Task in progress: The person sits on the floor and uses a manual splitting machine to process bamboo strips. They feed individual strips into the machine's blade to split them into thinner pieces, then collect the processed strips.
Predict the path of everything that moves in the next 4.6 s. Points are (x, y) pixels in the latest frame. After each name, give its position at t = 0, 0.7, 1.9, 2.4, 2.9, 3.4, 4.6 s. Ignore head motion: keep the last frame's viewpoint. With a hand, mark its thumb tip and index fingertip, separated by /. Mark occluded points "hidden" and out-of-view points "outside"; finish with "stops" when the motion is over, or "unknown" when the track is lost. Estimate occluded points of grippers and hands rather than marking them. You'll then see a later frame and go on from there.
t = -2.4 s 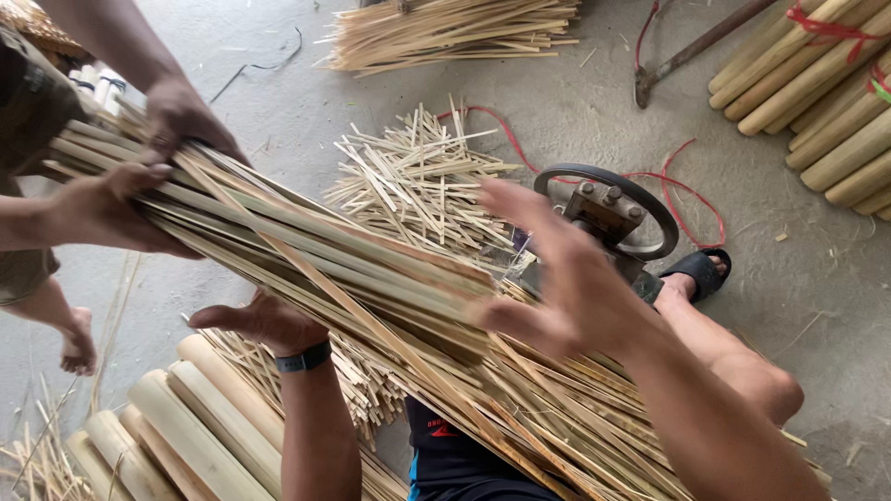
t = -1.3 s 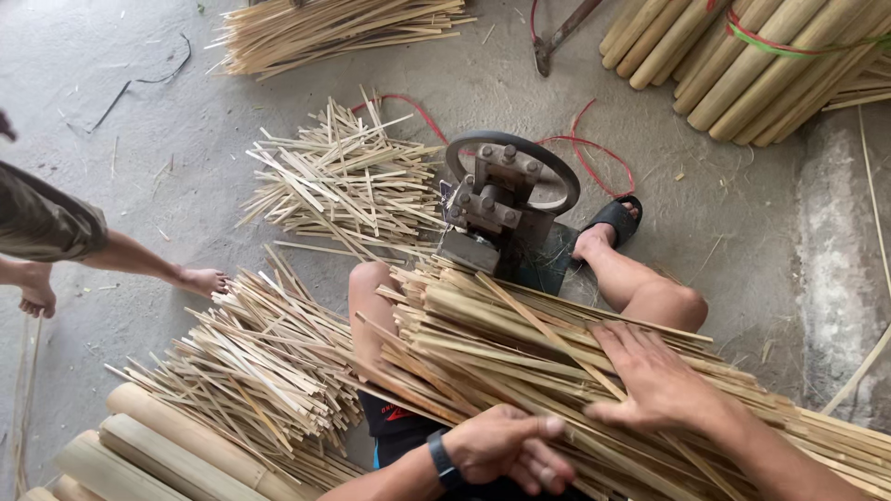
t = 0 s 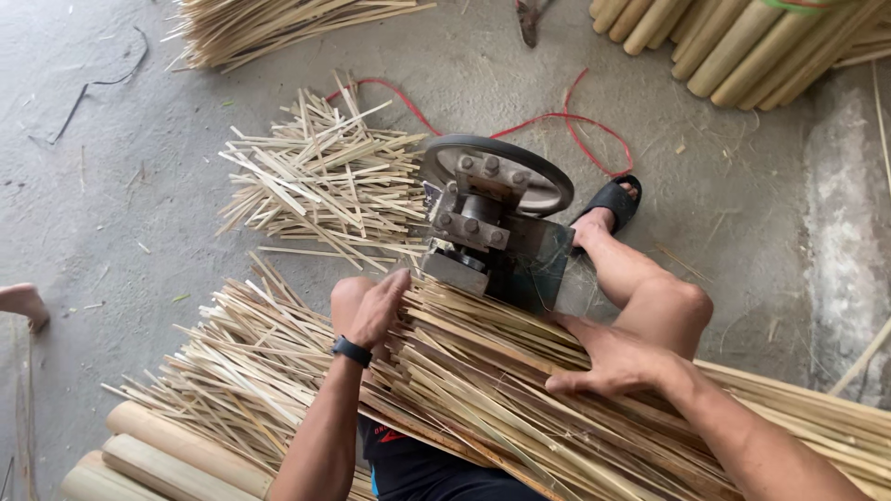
large bundle of bamboo strips: (585, 411) (557, 395) (563, 391) stops
thin bamboo strip: hidden hidden (652, 322) (599, 290) (311, 185) (321, 192) (317, 149)
thin bamboo strip: hidden hidden hidden hidden hidden (651, 339) (306, 169)
left hand: (404, 271)/(407, 262) (422, 306)/(404, 287) (408, 290)/(414, 302) (395, 220)/(394, 208) (377, 199)/(393, 189) (339, 200)/(362, 187) (360, 196)/(382, 193)
right hand: (553, 383)/(558, 322) (576, 348)/(566, 338) (613, 322)/(614, 310) (614, 301)/(611, 291) (595, 337)/(593, 335) (631, 344)/(625, 332) (573, 232)/(548, 245)

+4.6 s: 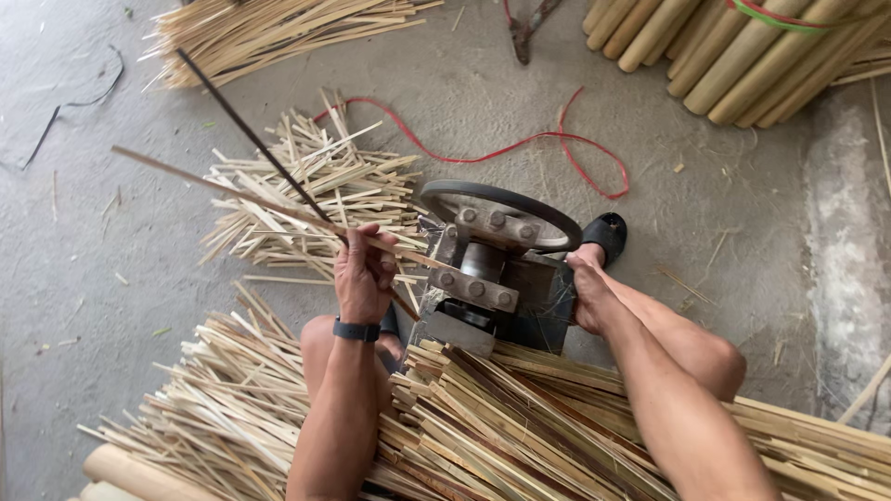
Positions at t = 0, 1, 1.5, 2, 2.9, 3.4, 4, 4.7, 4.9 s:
handful of split bamboo strips: hidden hidden (297, 177) (311, 176) (319, 161) (275, 193) (301, 172) (287, 192) (288, 184)
thin bamboo strip: (297, 185) (277, 186) hidden hidden hidden hidden hidden hidden hidden
thin bamboo strip: (285, 209) (264, 203) hidden hidden hidden hidden hidden hidden hidden
thin bamboo strip: hidden hidden hidden (639, 369) (467, 275) (261, 200) hidden hidden hidden
thin bamboo strip: hidden hidden hidden hidden (656, 395) (666, 365) (300, 198) hidden hidden
left hand: (348, 233)/(372, 228) (318, 215)/(346, 208) (331, 214)/(355, 203) (350, 219)/(367, 213) (363, 216)/(383, 216) (306, 219)/(339, 215) (341, 213)/(367, 214) (313, 218)/(344, 215) (319, 217)/(347, 216)
right hand: (578, 252)/(551, 265) (573, 345)/(576, 348) (591, 373)/(592, 370) (636, 376)/(634, 365) (609, 380)/(618, 361) (647, 361)/(643, 352) (601, 393)/(597, 384) (642, 369)/(652, 360) (637, 370)/(648, 358)

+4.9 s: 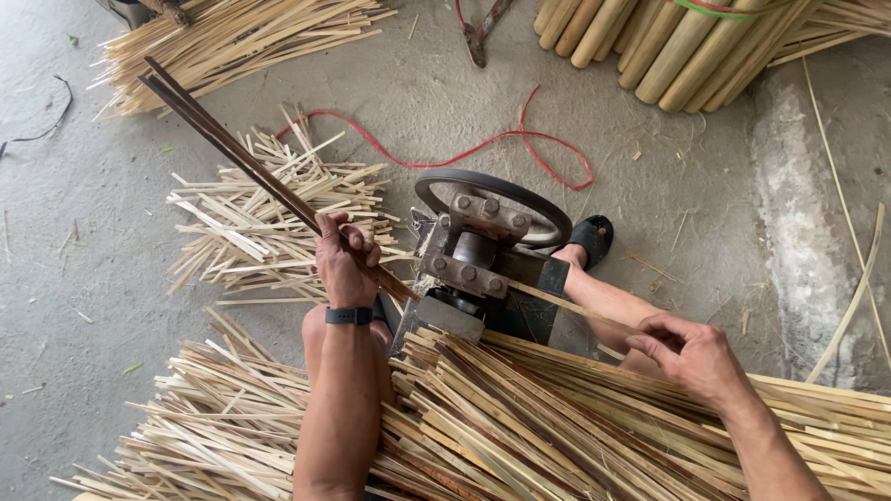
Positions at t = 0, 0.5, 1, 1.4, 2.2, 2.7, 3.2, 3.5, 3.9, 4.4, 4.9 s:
handful of split bamboo strips: (281, 188) (292, 183) (299, 185) (291, 173) (277, 188) (315, 165) (283, 170) (273, 206) (269, 178) (301, 167) (262, 196)
thin bamboo strip: (640, 334) (612, 325) (596, 318) (284, 190) hidden hidden hidden hidden hidden hidden hidden
thin bamboo strip: hidden hidden hidden hidden (641, 355) (551, 303) (256, 198) (264, 206) hidden hidden hidden
thin bamboo strip: hidden hidden hidden hidden hidden hidden hidden (641, 378) (655, 342) (545, 300) (248, 211)
left hand: (314, 220)/(342, 217) (322, 215)/(352, 215) (335, 219)/(361, 218) (336, 218)/(361, 213) (307, 215)/(336, 210) (366, 225)/(373, 217) (330, 216)/(354, 219) (305, 219)/(333, 221) (322, 215)/(346, 215) (364, 221)/(381, 230) (302, 224)/(333, 224)
right hand: (632, 345)/(641, 334) (610, 335)/(607, 324) (571, 317)/(569, 292) (603, 372)/(600, 369) (620, 362)/(622, 360) (572, 325)/(575, 311) (610, 373)/(602, 365) (631, 385)/(624, 371) (680, 358)/(673, 347) (603, 348)/(609, 331) (651, 352)/(646, 342)

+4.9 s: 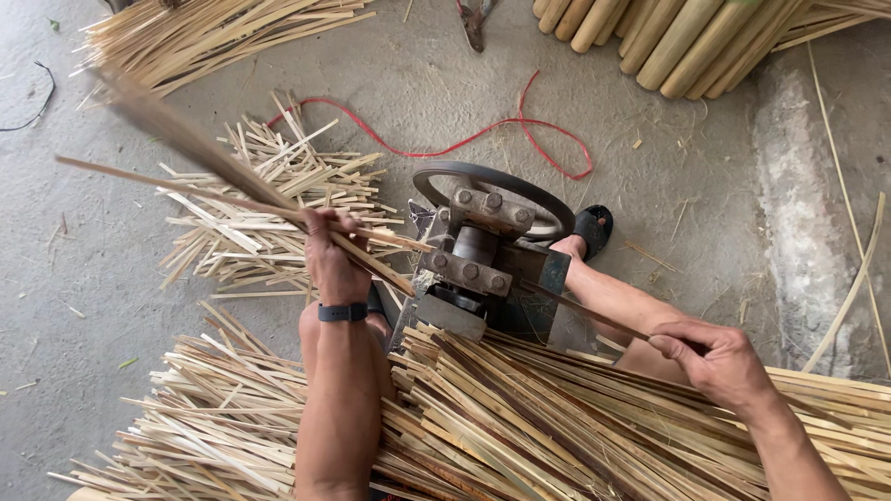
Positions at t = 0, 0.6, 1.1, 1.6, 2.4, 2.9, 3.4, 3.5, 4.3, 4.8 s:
handful of split bamboo strips: (258, 188) (298, 153) (265, 192) (273, 205) (317, 152) (318, 155) (317, 156) (320, 154) (300, 169) (317, 150)
thin bamboo strip: (675, 351) (418, 243) (262, 204) hidden hidden hidden hidden hidden hidden hidden
thin bamboo strip: hidden hidden hidden (656, 369) (380, 222) (249, 184) (238, 188) (242, 185) (261, 150) hidden
thin bamboo strip: hidden hidden hidden hidden hidden hidden hidden hidden (646, 374) (679, 361)
left hand: (300, 216)/(331, 217) (347, 208)/(365, 216) (301, 216)/(327, 215) (302, 217)/(330, 218) (367, 207)/(389, 220) (365, 212)/(379, 217) (361, 210)/(379, 213) (362, 209)/(379, 213) (325, 197)/(352, 198) (355, 201)/(380, 202)
right hand: (653, 347)/(649, 337) (600, 365)/(601, 348) (613, 368)/(609, 361) (650, 372)/(650, 366) (586, 361)/(584, 346) (575, 368)/(580, 360) (568, 366)/(565, 341) (571, 369)/(568, 355) (618, 375)/(614, 371) (695, 376)/(694, 361)

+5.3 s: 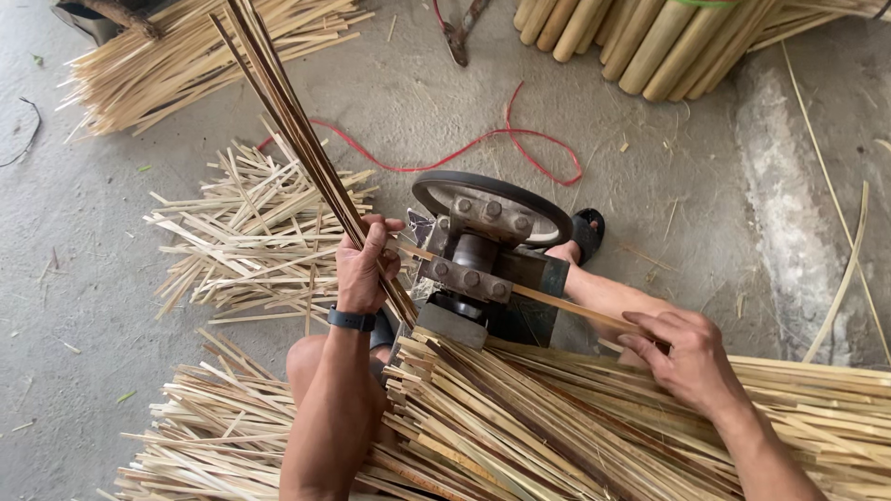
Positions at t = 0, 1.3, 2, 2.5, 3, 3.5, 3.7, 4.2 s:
handful of split bamboo strips: (317, 167) (295, 169) (254, 210) (299, 167) (300, 176) (297, 168) (285, 166) (268, 165)
thin bamboo strip: hidden hidden (652, 354) (665, 338) (651, 334) (281, 193) (252, 179) hidden
thin bamboo strip: hidden hidden hidden hidden hidden hidden (650, 359) (638, 326)
left hand: (374, 225)/(380, 223) (349, 217)/(363, 226) (282, 221)/(311, 220) (345, 218)/(362, 213) (349, 220)/(359, 216) (352, 218)/(367, 220) (342, 219)/(357, 218) (322, 209)/(334, 211)
right hand: (626, 341)/(629, 319) (596, 375)/(602, 373) (657, 365)/(656, 355) (644, 341)/(647, 327) (636, 334)/(632, 326) (608, 367)/(606, 362) (635, 360)/(632, 353) (600, 317)/(601, 313)

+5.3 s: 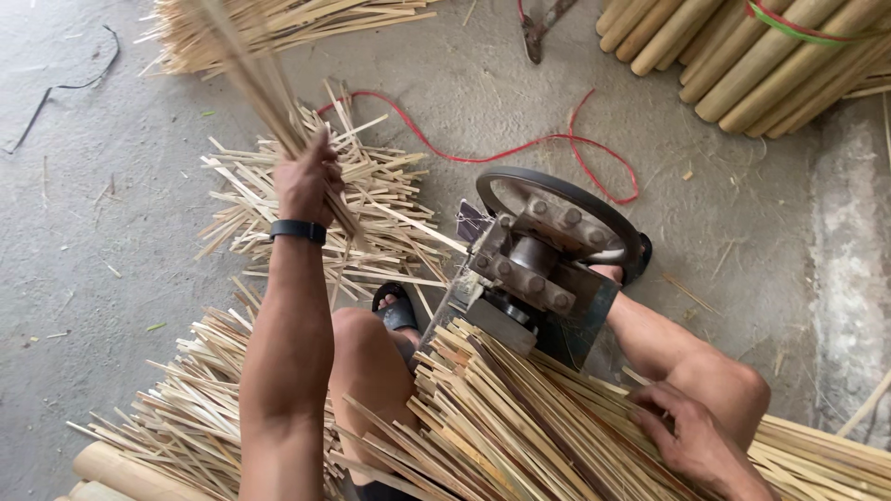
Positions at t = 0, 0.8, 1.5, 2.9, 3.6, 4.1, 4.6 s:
handful of split bamboo strips: (278, 118) (361, 228) (345, 219) (409, 236) (459, 250) (462, 252) (276, 256)
left hand: (320, 129)/(316, 145) (391, 248)/(385, 249) (367, 214)/(372, 218) (449, 320)/(463, 304) (505, 358)/(505, 343) (503, 369)/(502, 339) (377, 335)/(382, 306)
right hand: (631, 412)/(631, 401) (629, 407)/(627, 394) (622, 399)/(620, 385) (556, 447)/(548, 412) (525, 414)/(513, 410) (532, 412)/(528, 415) (635, 383)/(640, 370)

